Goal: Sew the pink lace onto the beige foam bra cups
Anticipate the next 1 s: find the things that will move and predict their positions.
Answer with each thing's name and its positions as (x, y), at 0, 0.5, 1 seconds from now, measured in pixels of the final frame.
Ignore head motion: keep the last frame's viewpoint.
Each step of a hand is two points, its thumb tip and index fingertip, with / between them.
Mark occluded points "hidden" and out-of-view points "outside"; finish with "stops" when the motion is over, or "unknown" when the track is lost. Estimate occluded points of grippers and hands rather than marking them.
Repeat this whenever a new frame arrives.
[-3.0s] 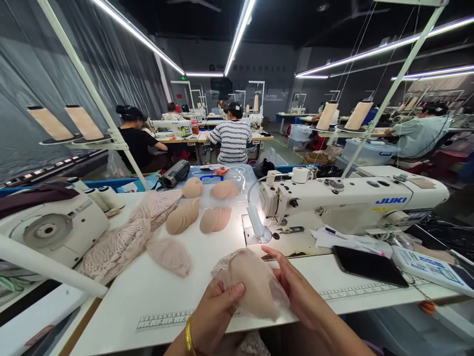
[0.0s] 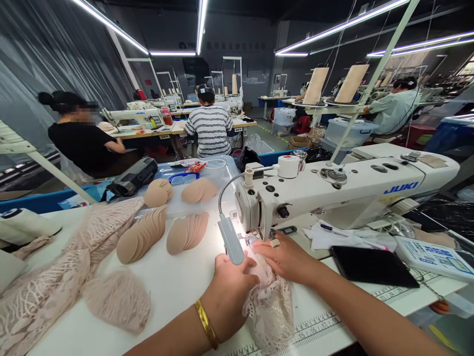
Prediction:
beige foam bra cup with pink lace: (267, 297) (254, 283) (253, 281)
left hand: (242, 304)/(256, 296) (237, 272)/(240, 278) (233, 274)/(242, 273)

